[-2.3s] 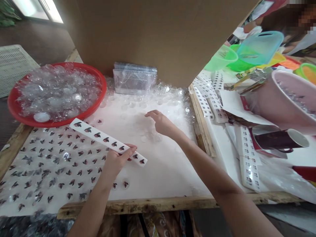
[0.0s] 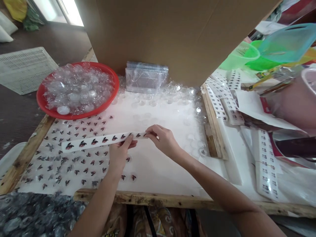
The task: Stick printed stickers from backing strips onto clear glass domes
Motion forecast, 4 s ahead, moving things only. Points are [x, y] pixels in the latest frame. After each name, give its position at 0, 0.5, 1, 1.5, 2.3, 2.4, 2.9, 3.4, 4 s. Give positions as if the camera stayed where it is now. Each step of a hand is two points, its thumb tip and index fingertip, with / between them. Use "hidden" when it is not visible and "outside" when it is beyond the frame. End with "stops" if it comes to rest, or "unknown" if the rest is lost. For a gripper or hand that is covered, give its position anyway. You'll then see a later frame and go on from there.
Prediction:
white sticker backing strip: [106, 140] [102, 140] [103, 138] [105, 137] [101, 139] [101, 138] [111, 135] [109, 136] [112, 134]
left hand: [133, 135]/[133, 137] [130, 133]/[129, 134] [128, 134]/[128, 136] [129, 134]/[129, 137] [127, 133]/[128, 138] [127, 133]/[128, 139] [133, 136]/[133, 142] [132, 135]/[130, 132] [123, 131]/[129, 138]
right hand: [148, 134]/[147, 135] [145, 131]/[143, 132] [141, 113]/[142, 114] [138, 117]/[136, 117] [134, 129]/[133, 133] [136, 123]/[136, 125] [140, 124]/[139, 124] [138, 123]/[135, 121] [138, 126]/[138, 128]

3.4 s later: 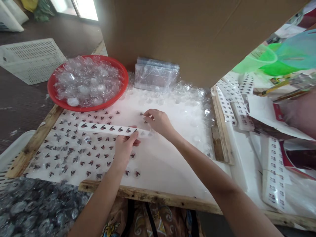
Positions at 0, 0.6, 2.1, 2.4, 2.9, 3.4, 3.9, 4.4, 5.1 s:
white sticker backing strip: [116, 130] [119, 128] [123, 127] [126, 128] [130, 130] [130, 129] [133, 131] [136, 134] [138, 135]
left hand: [139, 131]/[137, 127] [130, 126]/[135, 133] [132, 127]/[133, 134] [131, 127]/[133, 135] [134, 127]/[136, 130] [135, 129]/[133, 137] [130, 127]/[130, 136] [131, 128]/[131, 137] [132, 128]/[132, 135]
right hand: [145, 120]/[142, 118] [145, 122]/[145, 124] [140, 130]/[139, 132] [149, 119]/[150, 121] [154, 119]/[154, 118] [143, 121]/[141, 121] [150, 119]/[152, 120] [149, 128]/[148, 128] [137, 132]/[139, 132]

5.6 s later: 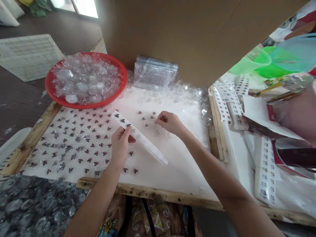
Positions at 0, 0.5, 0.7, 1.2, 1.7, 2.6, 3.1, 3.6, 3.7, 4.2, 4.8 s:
white sticker backing strip: [139, 136] [140, 136] [140, 136] [146, 145] [148, 143] [146, 148] [152, 147] [151, 149] [151, 148] [151, 152] [151, 156]
right hand: [157, 120]/[160, 122] [155, 124]/[154, 124] [155, 121]/[152, 122] [142, 131]/[142, 133] [162, 115]/[165, 115] [139, 130]/[140, 128] [152, 116]/[156, 118] [164, 121]/[166, 121] [164, 122]/[164, 122] [147, 124]/[148, 121] [159, 119]/[162, 121]

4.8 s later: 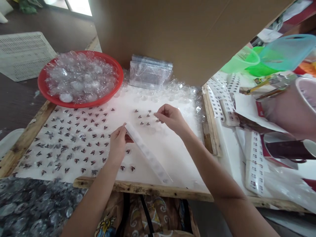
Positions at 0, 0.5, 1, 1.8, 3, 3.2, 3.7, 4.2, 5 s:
white sticker backing strip: [147, 154] [147, 154] [104, 181] [116, 112] [207, 100] [261, 126] [257, 138] [245, 139] [225, 139]
left hand: [127, 124]/[130, 133] [128, 124]/[129, 133] [126, 126]/[123, 134] [134, 127]/[136, 131] [139, 129]/[134, 130] stops
right hand: [154, 117]/[157, 119] [154, 130]/[155, 131] [151, 127]/[146, 123] [142, 128]/[143, 131] [206, 121]/[204, 125] [257, 142]/[254, 146] [237, 151]/[237, 155] [236, 157]/[239, 156] [228, 153]/[229, 148]

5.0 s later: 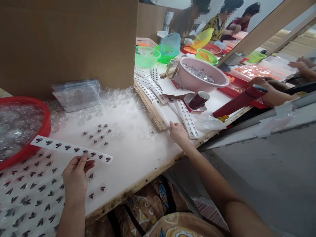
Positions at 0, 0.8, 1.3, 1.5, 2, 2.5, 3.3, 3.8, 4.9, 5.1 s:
white sticker backing strip: [164, 118] [166, 131] stops
white sticker backing strip: [72, 149] [76, 151] [59, 168] [57, 169] [56, 169] [58, 168] [64, 164] [64, 162] [70, 160] [70, 160]
left hand: [89, 154]/[85, 158] [89, 155]/[88, 160] [92, 153]/[93, 155] [91, 153]/[93, 157] [86, 153]/[90, 158] [87, 153]/[89, 157] [89, 153]/[95, 161] [89, 153]/[93, 158] [84, 154]/[90, 157] [86, 153]/[90, 159]
right hand: [170, 127]/[171, 123] [131, 141]/[128, 133] [105, 150]/[105, 149] [104, 150]/[104, 150] [115, 131]/[117, 132] [115, 137]/[114, 139] [99, 150]/[99, 153] [118, 124]/[119, 124] [96, 151]/[93, 153] [96, 148]/[97, 150]

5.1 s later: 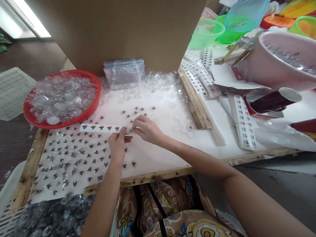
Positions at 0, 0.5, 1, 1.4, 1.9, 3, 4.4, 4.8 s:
white sticker backing strip: [114, 130] [114, 129] [116, 129] [118, 128] [124, 131] [129, 132] [133, 135] [134, 134]
left hand: [125, 127]/[127, 133] [125, 128]/[127, 133] [127, 128]/[128, 129] [128, 128]/[129, 134] [125, 128]/[127, 132] [132, 129]/[130, 134] [128, 129]/[129, 133] [128, 129]/[129, 133]
right hand: [135, 125]/[135, 127] [156, 114]/[158, 115] [156, 113]/[154, 109] [133, 130]/[132, 130] [159, 116]/[161, 117] [136, 132]/[136, 128] [158, 124]/[154, 119] [149, 130]/[146, 108]

